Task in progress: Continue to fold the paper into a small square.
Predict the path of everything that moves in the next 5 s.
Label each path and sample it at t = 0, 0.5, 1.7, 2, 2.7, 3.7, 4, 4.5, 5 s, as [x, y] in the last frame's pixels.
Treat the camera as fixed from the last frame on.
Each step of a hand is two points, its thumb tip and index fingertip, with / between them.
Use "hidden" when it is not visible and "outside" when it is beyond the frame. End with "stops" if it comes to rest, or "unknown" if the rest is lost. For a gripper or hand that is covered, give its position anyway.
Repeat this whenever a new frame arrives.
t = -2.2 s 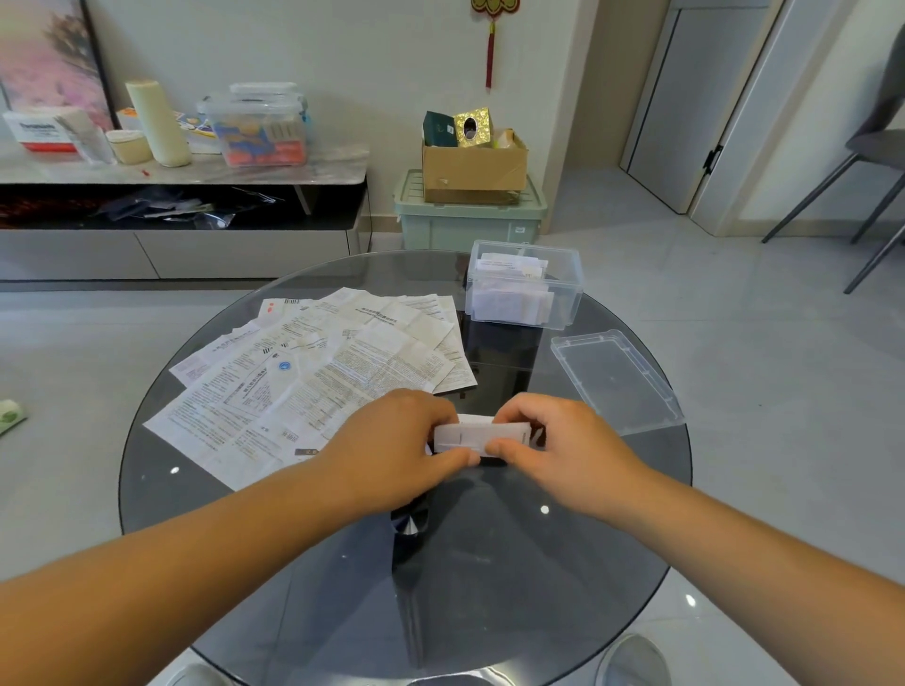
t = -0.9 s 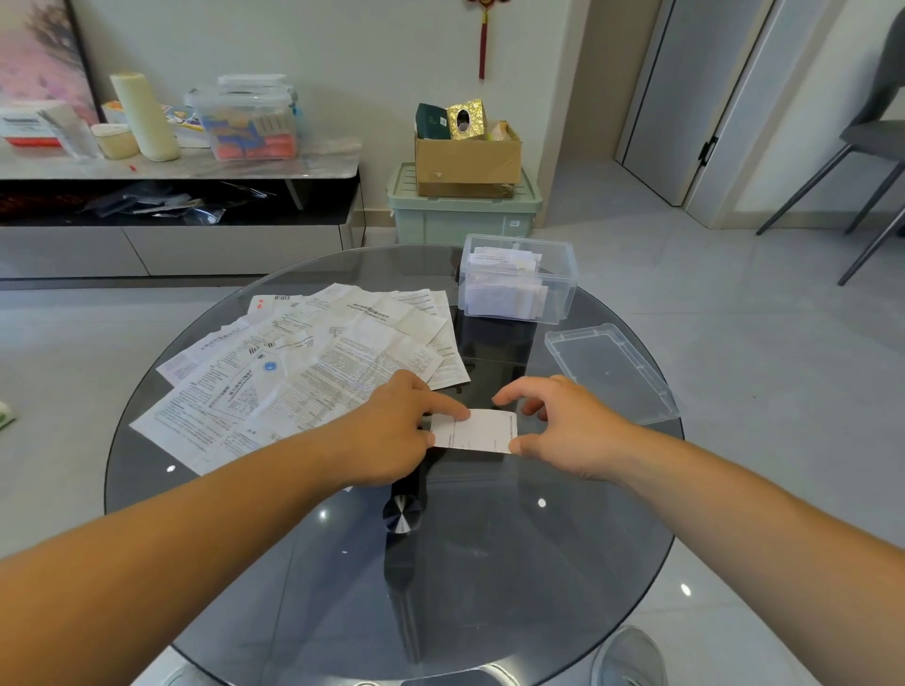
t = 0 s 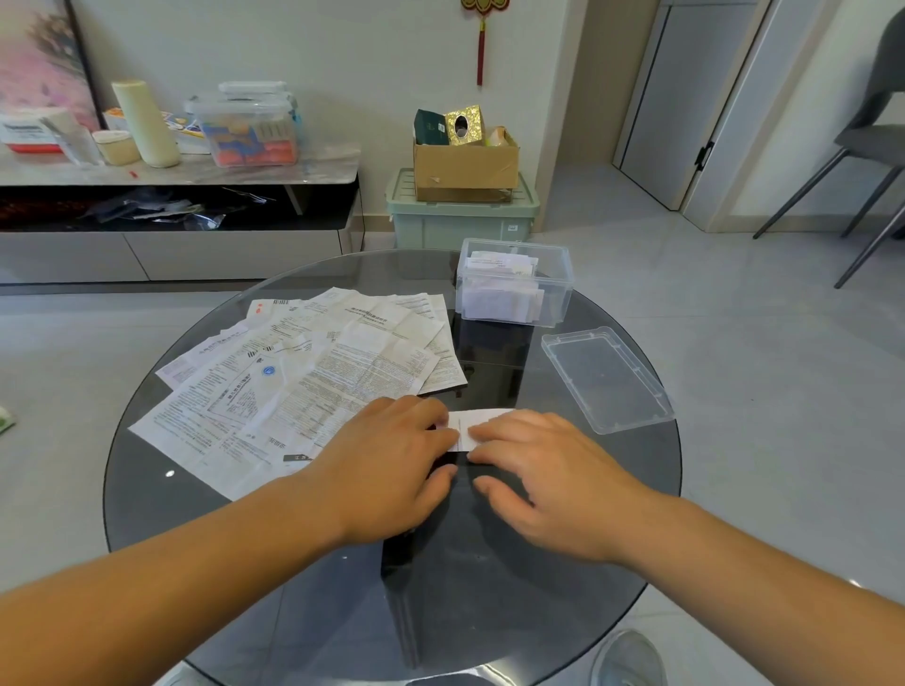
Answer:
white paper slip with a few printed lines: [474, 429] [491, 398] [483, 408] stops
white printed leaflet: [337, 385] [337, 385] [332, 391] [336, 400] [331, 413] [371, 450] [387, 498] [388, 511] [395, 520]
left hand: [458, 461]/[450, 453] [480, 448]/[482, 398] [316, 404]/[299, 374] [308, 396]/[305, 376] [302, 420]/[282, 383] [342, 448]/[320, 371] [361, 494]/[375, 441] [356, 478]/[373, 454] [410, 429]/[385, 377]
right hand: [480, 475]/[467, 462] [510, 435]/[496, 422] [359, 426]/[371, 426] [357, 452]/[364, 430] [377, 484]/[383, 439] [417, 422]/[412, 423] [418, 519]/[411, 465] [422, 510]/[425, 453] [382, 475]/[403, 388]

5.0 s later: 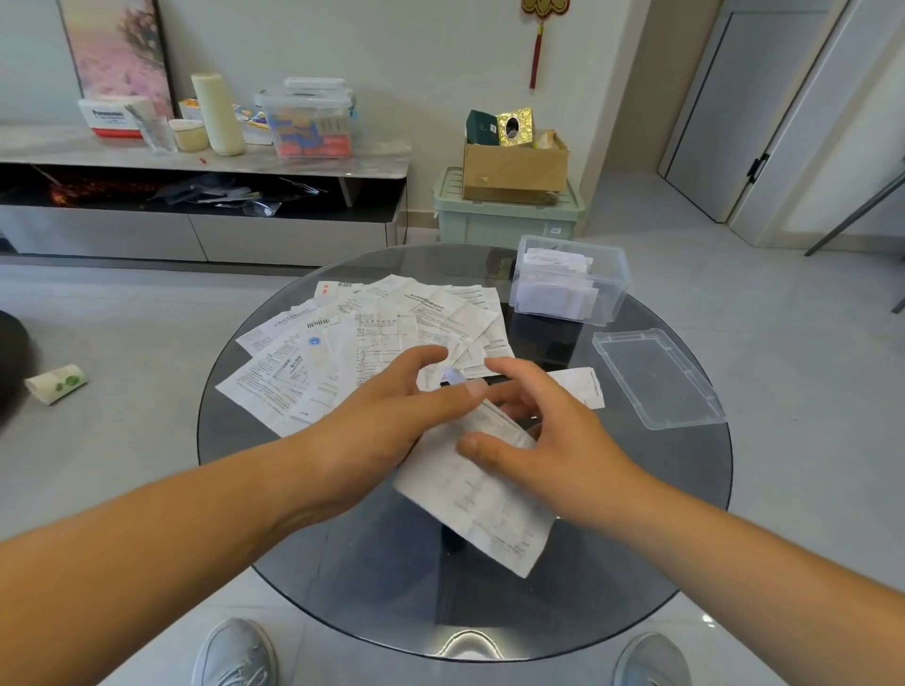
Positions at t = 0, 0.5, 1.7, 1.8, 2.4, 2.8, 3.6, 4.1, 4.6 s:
white printed leaflet: [474, 478] [464, 442] [473, 444] [478, 443] [475, 455] [477, 451] [493, 463] [491, 454] [487, 451]
left hand: [495, 396]/[460, 354] [469, 434]/[486, 407] [460, 456]/[437, 376] [474, 473]/[444, 382] [447, 487]/[453, 415] [447, 489]/[454, 419] [447, 430]/[465, 428] [443, 442]/[455, 434] [483, 474]/[449, 470]
right hand: [458, 440]/[476, 365] [465, 407]/[465, 339] [490, 452]/[521, 382] [483, 459]/[519, 383] [505, 479]/[542, 410] [495, 431]/[519, 397] [515, 418]/[524, 371] [501, 512]/[496, 460] [500, 468]/[505, 472]

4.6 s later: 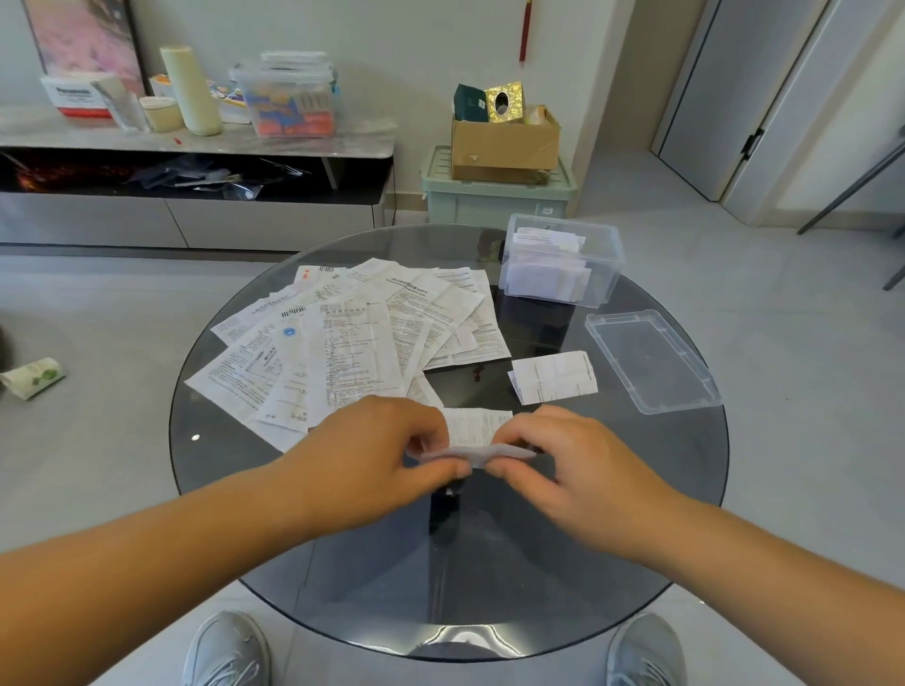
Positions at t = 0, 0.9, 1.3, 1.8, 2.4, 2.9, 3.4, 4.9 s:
white printed leaflet: [475, 441] [472, 437] [474, 443] [470, 457] [492, 395] [483, 445] [487, 448] [488, 457]
left hand: [471, 466]/[435, 462] [452, 450]/[466, 417] [455, 451]/[465, 423] [485, 466]/[487, 403] [488, 417]/[472, 400] [478, 452]/[465, 463] [484, 431]/[480, 424] [472, 469]/[485, 441]
right hand: [489, 460]/[494, 463] [497, 438]/[509, 392] [504, 448]/[509, 395] [498, 460]/[487, 397] [511, 404]/[520, 412] [499, 457]/[514, 462] [496, 445]/[507, 405] [505, 451]/[501, 410]

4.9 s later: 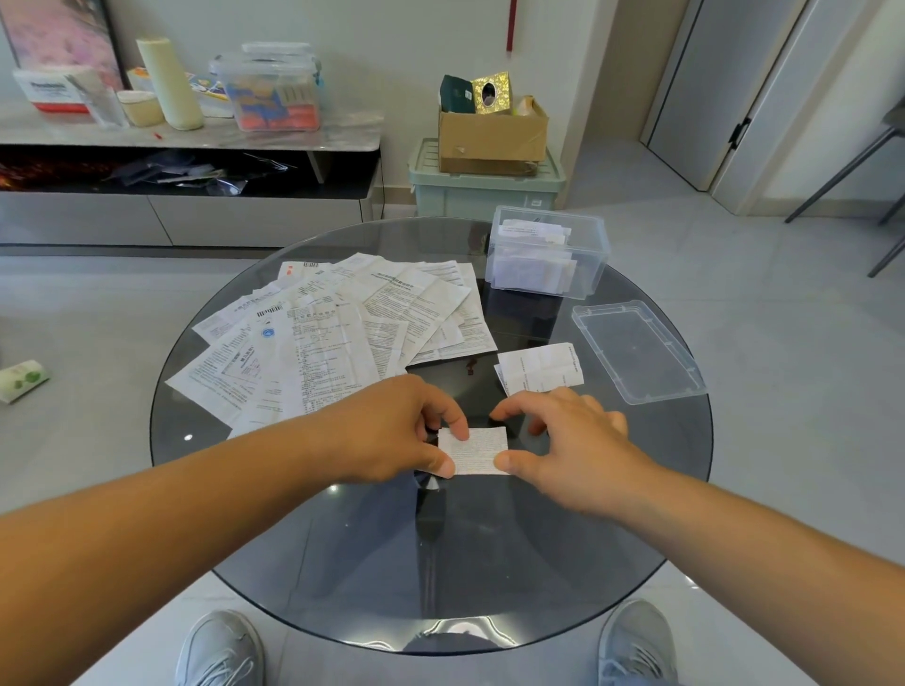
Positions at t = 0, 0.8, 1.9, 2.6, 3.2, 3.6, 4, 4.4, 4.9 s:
white printed leaflet: [474, 451] [480, 453] [477, 461] [541, 368] [538, 366] [531, 368] [536, 371] [535, 364] [528, 366]
left hand: [458, 464]/[471, 435] [477, 463]/[474, 434] [475, 441]/[462, 429] [523, 404]/[530, 371] [512, 417]/[517, 387] [509, 424]/[522, 386] [510, 423]/[523, 380] [509, 417]/[506, 368] [464, 373]/[451, 340]
right hand: [491, 445]/[487, 403] [506, 445]/[490, 422] [491, 445]/[499, 443] [550, 357]/[562, 361] [542, 356]/[551, 353] [518, 373]/[508, 366] [531, 381]/[511, 363] [531, 380]/[526, 357] [523, 345]/[520, 326]

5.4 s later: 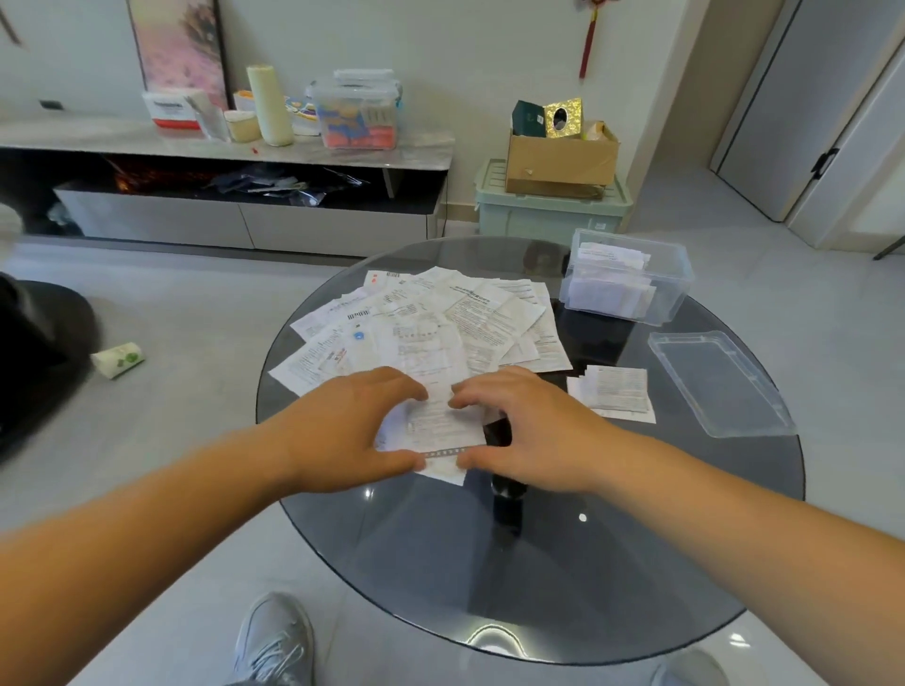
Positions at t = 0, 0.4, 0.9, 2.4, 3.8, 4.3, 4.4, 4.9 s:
narrow white printed leaflet: [436, 385] [454, 415] [474, 446] [477, 410] [483, 414] [487, 402] stops
left hand: [429, 455]/[434, 389] [438, 475]/[448, 416] [466, 464]/[456, 455] [476, 431]/[467, 359] [464, 409]/[464, 399] [483, 412]/[476, 381] [474, 411]/[478, 382] [447, 407]/[476, 382]
right hand: [453, 457]/[442, 400] [478, 485]/[469, 436] [501, 497]/[503, 475] [484, 414]/[500, 355] [502, 423]/[502, 411] [487, 411]/[497, 383] [487, 412]/[495, 383] [508, 417]/[496, 387]

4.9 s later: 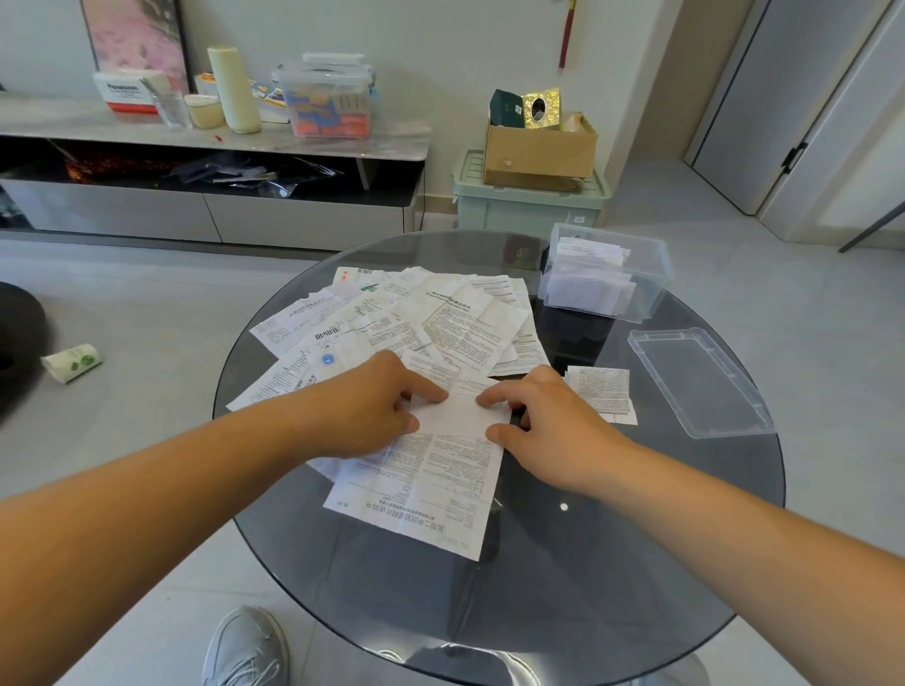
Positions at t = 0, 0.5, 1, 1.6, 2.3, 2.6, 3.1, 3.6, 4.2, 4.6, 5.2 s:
narrow white printed leaflet: [458, 414] [467, 414] [469, 419] [510, 441] [506, 434] [505, 442] [507, 447] [509, 439] [525, 454] [533, 424] [594, 387]
left hand: [422, 414]/[452, 386] [453, 424]/[462, 386] [450, 403]/[472, 400] [490, 448]/[503, 432] [513, 445]/[482, 441] [505, 449]/[483, 415] [503, 454]/[498, 439] [509, 445]/[490, 410] [533, 435]/[516, 407] [530, 432]/[529, 419] [601, 399]/[581, 359]
right hand: [486, 423]/[474, 391] [480, 422]/[477, 381] [485, 412]/[490, 411] [512, 431]/[521, 440] [500, 448]/[521, 426] [507, 458]/[513, 409] [523, 464]/[513, 415] [507, 435]/[509, 414] [522, 437]/[539, 437] [539, 419]/[539, 416] [599, 374]/[607, 371]

